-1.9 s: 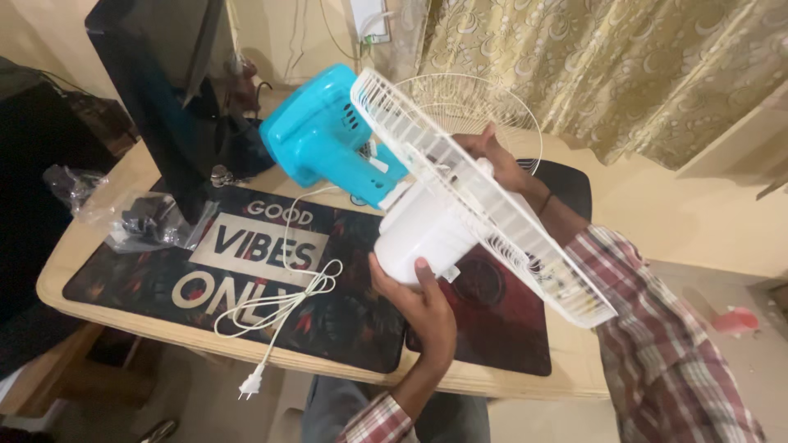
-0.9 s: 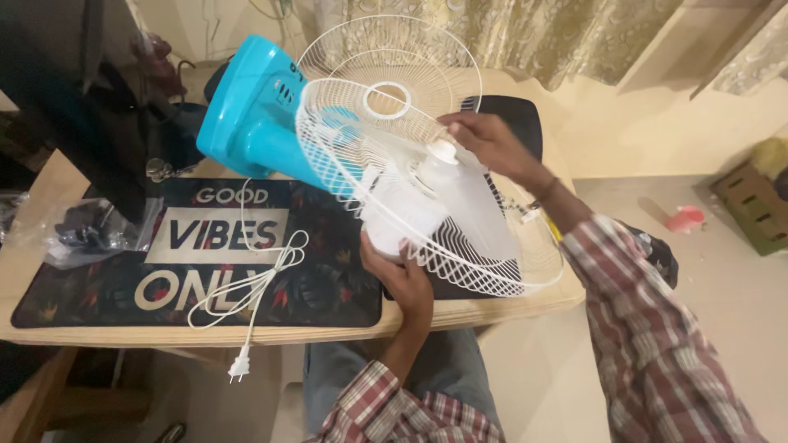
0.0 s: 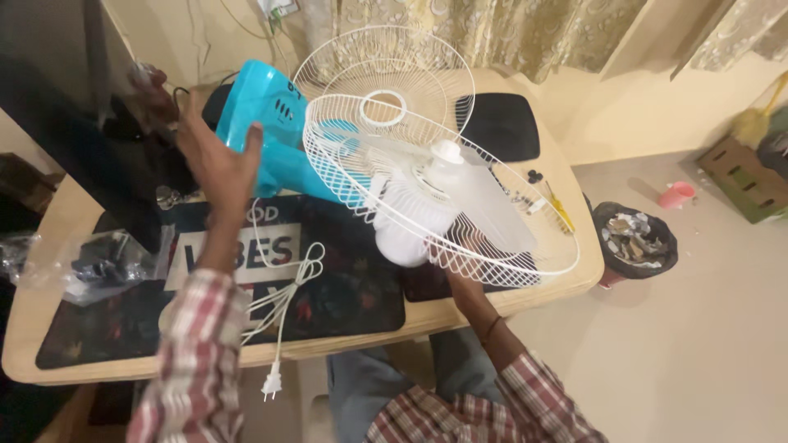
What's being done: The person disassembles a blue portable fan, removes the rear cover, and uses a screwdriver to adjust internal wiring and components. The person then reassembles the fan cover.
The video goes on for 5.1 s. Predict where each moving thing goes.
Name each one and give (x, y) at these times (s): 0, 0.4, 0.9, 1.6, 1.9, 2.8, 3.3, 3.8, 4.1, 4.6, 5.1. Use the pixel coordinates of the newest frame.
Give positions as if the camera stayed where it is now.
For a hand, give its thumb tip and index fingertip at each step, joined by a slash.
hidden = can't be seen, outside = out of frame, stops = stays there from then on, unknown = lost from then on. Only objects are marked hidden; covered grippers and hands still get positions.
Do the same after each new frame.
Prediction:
blue and white table fan: (367, 188) (367, 180) (380, 159) (384, 106) (383, 108) (387, 142) (386, 131) (382, 134) (391, 139) (427, 135) (450, 147)
black push-button switch block: hidden hidden hidden hidden hidden hidden (308, 215) (308, 215) (350, 244) (391, 249) (424, 259)
left hand: (259, 126)/(194, 95) (257, 135)/(244, 124) (245, 119)/(241, 111) (283, 147)/(276, 140) (307, 161)/(301, 157) (370, 171)/(363, 168) (394, 148)/(389, 151) (421, 174)/(414, 153) (365, 248)/(355, 238) (406, 260)/(403, 253) (434, 264)/(428, 257)
right hand: (432, 247)/(436, 237) (409, 241)/(414, 228) (439, 205)/(443, 189) (470, 63)/(464, 17) (448, 59)/(432, 31) (429, 91)/(417, 96) (455, 145)/(451, 127) (426, 177)/(432, 145) (451, 159)/(457, 143) (507, 142)/(508, 129) (530, 153)/(529, 142)

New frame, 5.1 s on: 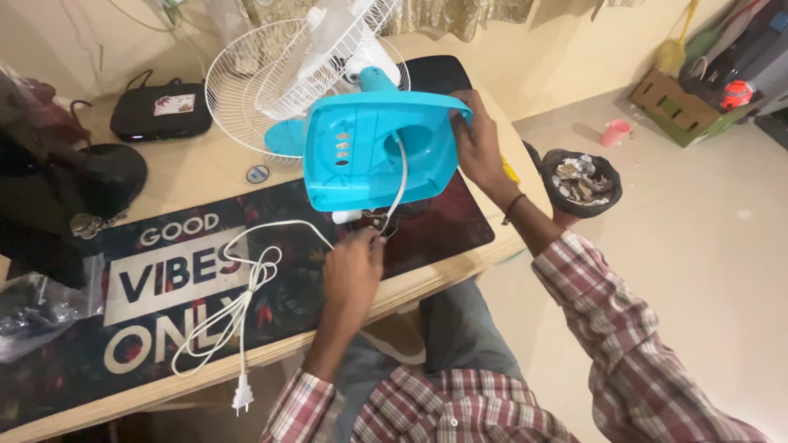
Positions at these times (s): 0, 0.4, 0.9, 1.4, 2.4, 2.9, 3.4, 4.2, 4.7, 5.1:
black push-button switch block: (364, 236) (380, 239) (370, 236) (369, 232) (389, 205) (376, 212) (384, 214) (414, 182) (438, 165) (420, 168)
white cylindrical capacitor: (346, 217) (346, 217) (346, 217) (346, 217) hidden hidden (354, 233) (405, 175) (426, 166) (419, 181)
left hand: (381, 238)/(375, 233) (387, 253)/(374, 239) (380, 246)/(379, 234) (383, 250)/(373, 234) (373, 201)/(363, 179) (359, 227)/(337, 194) (357, 249)/(341, 233) (378, 194)/(374, 173) (396, 188)/(382, 170) (392, 210)/(377, 200)
right hand: (454, 111)/(452, 99) (451, 131)/(448, 118) (449, 115)/(449, 106) (446, 139)/(448, 124) (383, 214)/(382, 207) (385, 216)/(383, 212) (394, 218)/(395, 216) (418, 193)/(420, 188) (437, 180)/(435, 179) (423, 181)/(423, 181)

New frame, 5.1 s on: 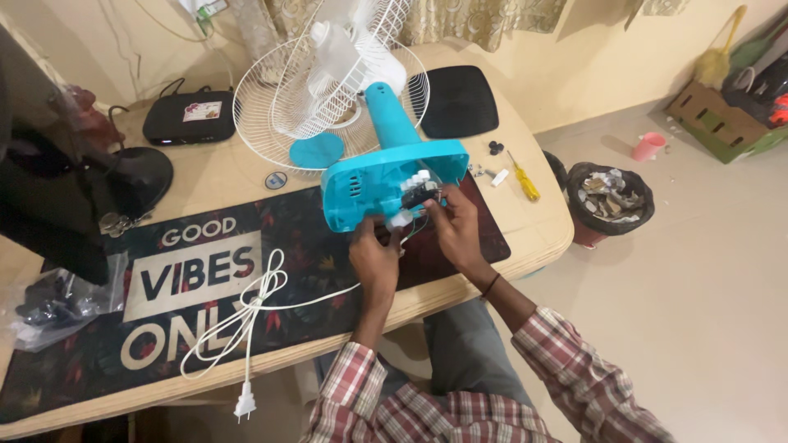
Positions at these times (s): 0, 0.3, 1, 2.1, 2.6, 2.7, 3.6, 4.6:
blue and white table fan: (389, 129) (389, 129) (389, 132) (396, 107) (403, 103) (402, 102) (402, 100) (388, 97)
black push-button switch block: (419, 193) (408, 196) (368, 199) (377, 161) (383, 156) (382, 155) (383, 151) (383, 159)
left hand: (397, 229)/(382, 218) (379, 228)/(367, 225) (334, 178)/(337, 163) (342, 133)/(360, 140) (350, 128)/(368, 138) (351, 128)/(369, 137) (386, 140)/(375, 138) (384, 140)/(369, 141)
right hand: (428, 201)/(428, 202) (418, 204)/(417, 202) (380, 207)/(382, 202) (387, 163)/(387, 157) (391, 157)/(399, 140) (390, 155)/(398, 138) (418, 135)/(417, 121) (397, 124)/(394, 126)

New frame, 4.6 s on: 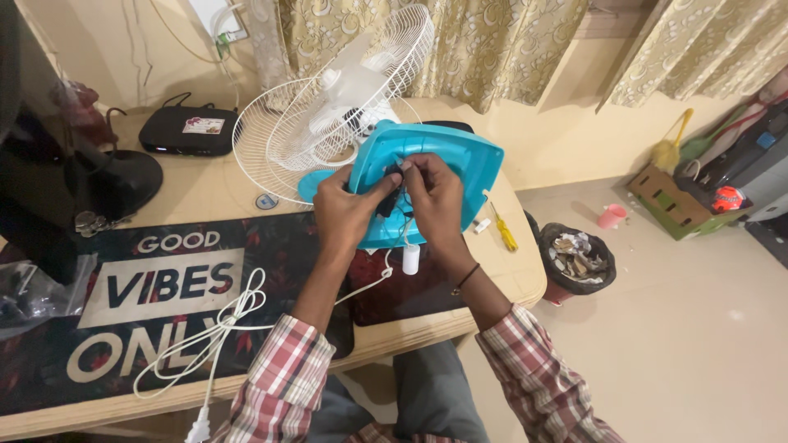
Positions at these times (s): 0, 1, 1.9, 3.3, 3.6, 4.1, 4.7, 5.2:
blue and white table fan: (400, 141) (404, 138) (393, 130) (392, 136) (389, 135) (393, 135) (389, 130) (399, 101)
black push-button switch block: (390, 194) (389, 186) (376, 171) (376, 174) (374, 174) (374, 175) (373, 172) (383, 143)
left hand: (396, 177)/(380, 177) (395, 170)/(375, 175) (377, 187)/(365, 162) (372, 195)/(369, 160) (368, 195)/(362, 159) (363, 207)/(344, 171) (365, 202)/(343, 173) (371, 193)/(339, 148)
right hand: (406, 165)/(403, 166) (403, 161)/(400, 160) (399, 176)/(414, 142) (376, 201)/(390, 162) (377, 197)/(389, 158) (380, 196)/(389, 155) (377, 190)/(387, 150) (387, 168)/(405, 114)

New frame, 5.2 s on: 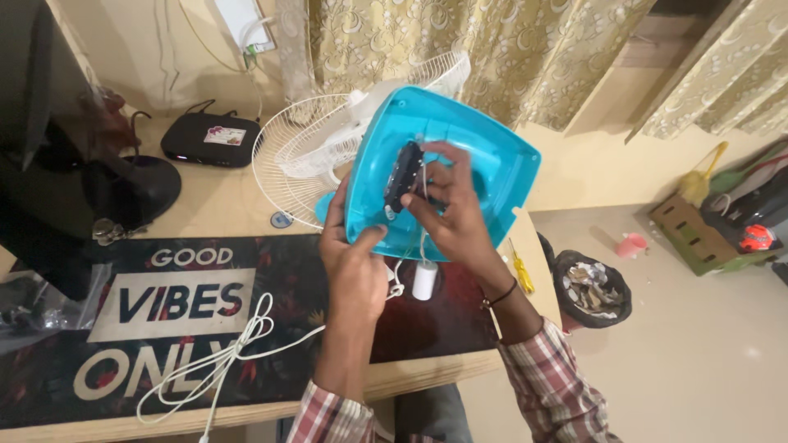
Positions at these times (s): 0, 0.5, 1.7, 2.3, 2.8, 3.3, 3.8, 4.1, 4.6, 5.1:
blue and white table fan: (421, 133) (421, 132) (433, 163) (425, 160) (427, 157) (445, 151) (440, 156) (441, 155) (442, 153) (445, 146)
black push-button switch block: (403, 176) (407, 176) (401, 186) (392, 181) (401, 184) (432, 194) (424, 197) (418, 196) (424, 187) (435, 177)
white cylindrical capacitor: (425, 281) (425, 281) (425, 281) (425, 281) (425, 281) (425, 281) (425, 281) (425, 281) (460, 262) (479, 255)
left hand: (387, 228)/(355, 177) (400, 224)/(355, 178) (394, 212)/(359, 188) (393, 207)/(319, 160) (419, 172)/(398, 132) (446, 180)/(423, 153) (438, 183)/(419, 158) (431, 183)/(413, 156) (438, 175)/(419, 150) (450, 164)/(427, 147)
right hand: (405, 202)/(428, 147) (409, 203)/(430, 134) (538, 225)/(573, 210) (472, 196)/(484, 178) (509, 162)/(493, 158) (525, 150)/(509, 152) (528, 166)/(506, 159) (520, 179)/(528, 156) (453, 268)/(485, 246) (477, 244)/(484, 239)

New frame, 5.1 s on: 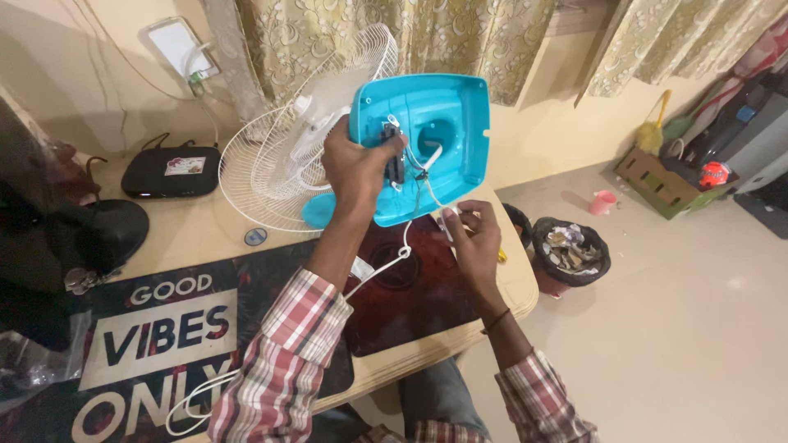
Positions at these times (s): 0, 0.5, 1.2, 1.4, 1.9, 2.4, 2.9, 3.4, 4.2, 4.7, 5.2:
blue and white table fan: (396, 123) (401, 125) (403, 130) (404, 130) (407, 138) (404, 136) (401, 142) (394, 136) (379, 138) stops
black push-button switch block: (393, 154) (388, 162) (388, 165) (389, 166) (387, 166) (386, 166) (385, 175) (387, 175) (386, 177) (389, 181) (392, 181)
white cylindrical capacitor: (449, 221) (457, 161) (429, 159) (433, 161) (433, 161) (433, 161) (433, 161) (433, 161) hidden hidden hidden
small metal screw: hidden hidden hidden hidden hidden hidden (459, 225) (419, 151) (388, 149) hidden hidden
left hand: (404, 139)/(381, 127) (398, 144)/(377, 129) (399, 151)/(380, 130) (399, 152)/(381, 131) (397, 152)/(375, 132) (394, 154)/(371, 138) (396, 160)/(374, 143) (397, 163)/(377, 150) (395, 162)/(378, 146) (398, 165)/(380, 150) (400, 164)/(383, 150)
right hand: (447, 212)/(454, 207) (444, 174)/(447, 153) (432, 184)/(435, 165) (443, 183)/(445, 164) (536, 238)/(536, 232) (471, 230)/(469, 223) (462, 227)/(464, 224) (429, 159)/(427, 147) (394, 150)/(393, 141) (399, 155)/(394, 148) (393, 153)/(399, 151)

